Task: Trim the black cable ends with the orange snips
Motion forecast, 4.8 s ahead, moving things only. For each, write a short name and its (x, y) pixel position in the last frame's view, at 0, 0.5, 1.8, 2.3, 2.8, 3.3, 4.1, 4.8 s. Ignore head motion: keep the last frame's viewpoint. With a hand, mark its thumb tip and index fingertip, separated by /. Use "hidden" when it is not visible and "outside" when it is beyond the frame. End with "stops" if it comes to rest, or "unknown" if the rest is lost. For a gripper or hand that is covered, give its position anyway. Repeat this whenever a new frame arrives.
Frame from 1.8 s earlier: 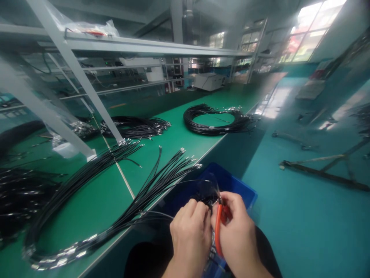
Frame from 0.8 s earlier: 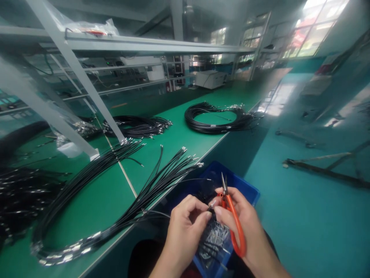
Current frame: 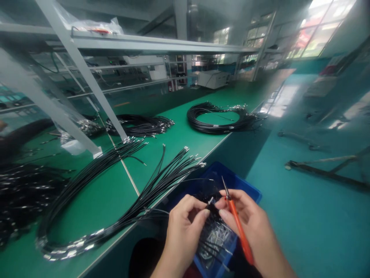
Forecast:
orange-handled snips: (235, 216) (236, 235) (219, 214) (234, 236) (234, 232) (230, 236) (224, 212) (221, 210)
left hand: (206, 210)/(208, 216) (204, 207)/(204, 212) (206, 212)/(211, 221) (201, 205)/(200, 210) (206, 209)/(204, 214) (204, 206)/(203, 211) (206, 213)/(204, 220) (201, 211)/(201, 217)
right hand: (218, 209)/(220, 196) (224, 241)/(218, 232) (219, 213)/(210, 204) (225, 254)/(214, 236) (218, 237)/(212, 229) (219, 246)/(215, 234) (206, 207)/(210, 192) (204, 202)/(208, 191)

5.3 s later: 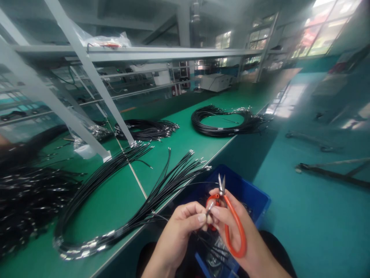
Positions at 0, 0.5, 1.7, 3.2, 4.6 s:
orange-handled snips: (227, 212) (227, 215) (224, 215) (235, 235) (269, 207)
left hand: (209, 216)/(210, 224) (208, 218)/(209, 227) (208, 214)/(206, 225) (205, 214)/(206, 220) (231, 216)/(236, 215)
right hand: (212, 207)/(213, 193) (208, 208)/(213, 195) (207, 211)/(214, 194) (224, 236)/(217, 238) (253, 195)/(253, 188)

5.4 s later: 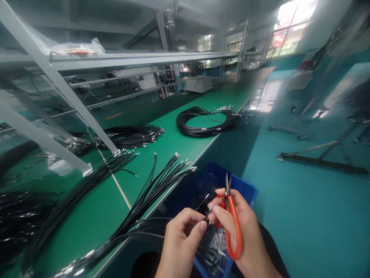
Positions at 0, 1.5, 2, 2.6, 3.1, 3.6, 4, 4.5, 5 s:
orange-handled snips: (231, 213) (218, 218) (217, 215) (219, 213) (205, 221) (210, 239) (210, 240) (213, 238) (214, 237)
bunch of black cables: (130, 231) (122, 236) (121, 237) (121, 235) (121, 235) (122, 235) (124, 233) (126, 231) (126, 230)
left hand: (207, 221)/(207, 228) (196, 212)/(199, 218) (187, 211)/(189, 209) (196, 218)/(196, 222) (198, 218)/(196, 223) (186, 208)/(186, 209) (193, 211)/(192, 211) (192, 208)/(191, 209) (194, 209)/(195, 210)
right hand: (212, 202)/(218, 193) (202, 210)/(206, 201) (204, 204)/(207, 196) (203, 205)/(208, 194) (200, 212)/(198, 203) (192, 245)/(192, 236) (188, 236)/(192, 229) (193, 240)/(198, 238) (197, 242)/(200, 237)

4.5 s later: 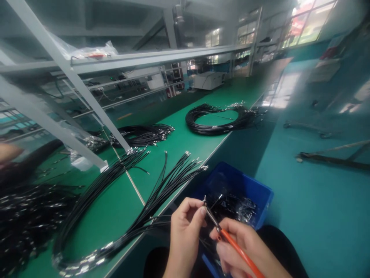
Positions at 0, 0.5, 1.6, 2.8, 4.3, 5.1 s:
orange-handled snips: (230, 240) (231, 239) (243, 227) (234, 241) (218, 219) (225, 235)
bunch of black cables: (142, 226) (142, 225) (141, 228) (139, 227) (137, 230) (135, 231)
left hand: (207, 208)/(205, 208) (208, 208)/(210, 209) (208, 211)/(207, 217) (204, 214)/(203, 217) (205, 215)/(204, 224) (191, 213)/(192, 221)
right hand: (210, 241)/(213, 238) (213, 243)/(216, 237) (223, 229)/(221, 212) (220, 250)/(218, 238) (208, 209)/(211, 196) (215, 235)/(207, 234)

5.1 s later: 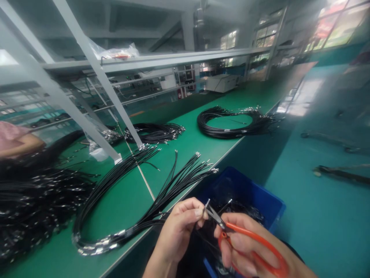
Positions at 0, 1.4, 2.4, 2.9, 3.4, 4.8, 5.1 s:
orange-handled snips: (240, 237) (262, 226) (273, 222) (261, 219) (262, 218) (249, 220) (247, 218)
bunch of black cables: (151, 220) (146, 219) (162, 219) (161, 218) (160, 218) (156, 217) (156, 217)
left hand: (203, 211)/(205, 218) (165, 199)/(167, 203) (246, 221)/(243, 227) (246, 223)/(236, 230) (243, 222)/(234, 229) (227, 208)/(226, 215) (219, 207)/(227, 208)
right hand: (230, 236)/(220, 234) (250, 219)/(243, 212) (253, 208)/(259, 196) (243, 206)/(252, 196) (242, 206)/(250, 194) (236, 207)/(239, 202) (234, 205)/(238, 199)

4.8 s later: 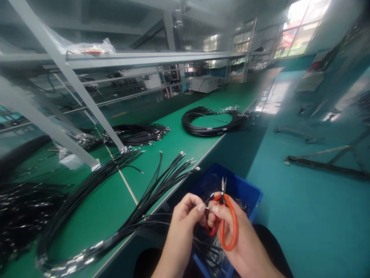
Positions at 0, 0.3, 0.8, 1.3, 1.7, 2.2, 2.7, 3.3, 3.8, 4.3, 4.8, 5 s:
orange-handled snips: (225, 212) (223, 211) (224, 206) (224, 211) (212, 212) (215, 232) (215, 232) (218, 230) (218, 240) (231, 212) (227, 217) (235, 226)
left hand: (205, 204)/(205, 210) (198, 204)/(205, 204) (205, 209)/(203, 216) (204, 206)/(202, 213) (201, 205)/(199, 210) (195, 202)/(195, 203) (199, 204)/(199, 204) (199, 203)/(203, 204) (200, 202)/(204, 203) (209, 210)/(212, 216) (203, 207)/(204, 214) (199, 205)/(200, 211)
right hand: (213, 202)/(217, 196) (212, 200)/(216, 194) (210, 195)/(216, 187) (210, 201)/(216, 190) (212, 211)/(208, 200) (196, 234)/(200, 229) (198, 231)/(203, 224) (201, 229)/(203, 227) (207, 245)/(209, 235) (213, 201)/(221, 191) (212, 208)/(218, 196) (222, 227)/(216, 219)

